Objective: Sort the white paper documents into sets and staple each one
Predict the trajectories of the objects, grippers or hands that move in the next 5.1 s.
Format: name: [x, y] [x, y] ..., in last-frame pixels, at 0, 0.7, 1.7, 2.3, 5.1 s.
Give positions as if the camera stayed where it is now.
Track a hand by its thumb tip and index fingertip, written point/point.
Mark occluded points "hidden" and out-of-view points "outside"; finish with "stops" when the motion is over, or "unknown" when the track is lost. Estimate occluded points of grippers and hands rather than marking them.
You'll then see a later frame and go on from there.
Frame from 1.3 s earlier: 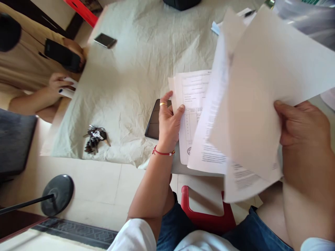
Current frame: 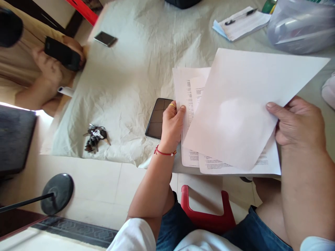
stack of white paper documents: [236, 113] [230, 113] [225, 118] [234, 61] [224, 126]
right hand: [259, 106]/[271, 97] [255, 104]/[264, 98] [251, 105]/[256, 109] [265, 107]/[272, 97] unknown

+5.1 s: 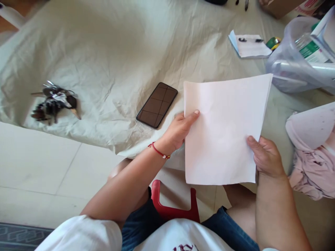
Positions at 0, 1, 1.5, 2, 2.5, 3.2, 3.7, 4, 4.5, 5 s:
stack of white paper documents: [224, 130] [216, 151] [214, 149] [214, 153] [214, 163] [213, 170] [223, 152] [221, 147] [220, 152] [217, 155]
left hand: [205, 108]/[205, 118] [220, 125]/[208, 137] [219, 127]/[207, 138] [222, 130]/[208, 142] [230, 134]/[215, 151] [234, 145]/[213, 156] [221, 126]/[212, 141] [214, 120]/[211, 133] [218, 135]/[212, 107] [210, 112]/[206, 110]

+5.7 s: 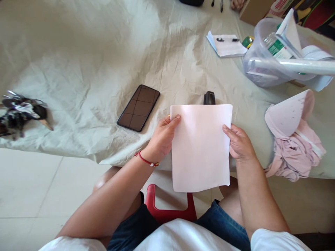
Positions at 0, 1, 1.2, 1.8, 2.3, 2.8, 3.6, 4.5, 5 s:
stack of white paper documents: [201, 146] [200, 147] [200, 146] [261, 91] [262, 86] [223, 103] [213, 143] [221, 162] [234, 170]
left hand: [188, 112]/[185, 119] [189, 116]/[186, 119] [189, 117]/[185, 119] [207, 137]/[193, 146] [197, 136]/[186, 137] [201, 129]/[198, 129] [198, 123]/[188, 132] [195, 128]/[189, 136] [194, 127]/[191, 120]
right hand: [221, 124]/[217, 125] [222, 122]/[223, 124] [223, 122]/[223, 123] [289, 112]/[294, 107] [265, 124]/[260, 120] unknown

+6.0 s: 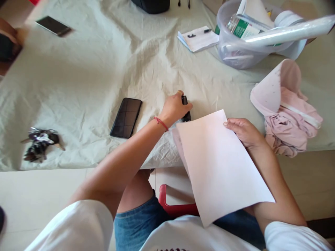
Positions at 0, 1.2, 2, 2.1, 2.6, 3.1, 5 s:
stack of white paper documents: [220, 164] [215, 169] [220, 167] [220, 168] [220, 167] [220, 167] [195, 134]
black stapler: [185, 109] [181, 121] [183, 122] [184, 123] [184, 122] [184, 122] hidden
left hand: [187, 106]/[184, 98] [175, 112]/[179, 107] [187, 126]/[190, 115] stops
right hand: [219, 126]/[222, 130] [216, 135]/[222, 137] [225, 134]/[230, 136] [224, 134]/[228, 136] [224, 134]/[229, 135] [224, 134]/[229, 135] [213, 111]/[222, 120]

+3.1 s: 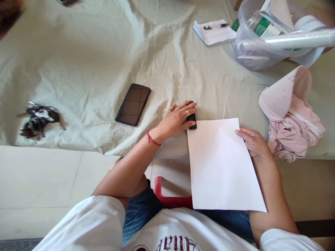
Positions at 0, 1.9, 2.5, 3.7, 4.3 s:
stack of white paper documents: [222, 164] [201, 129] [195, 128] [195, 123] [200, 124]
right hand: [231, 132]/[234, 134] [225, 108]/[230, 118] [217, 110]/[220, 107] [217, 112]/[224, 111] [221, 110]/[227, 112]

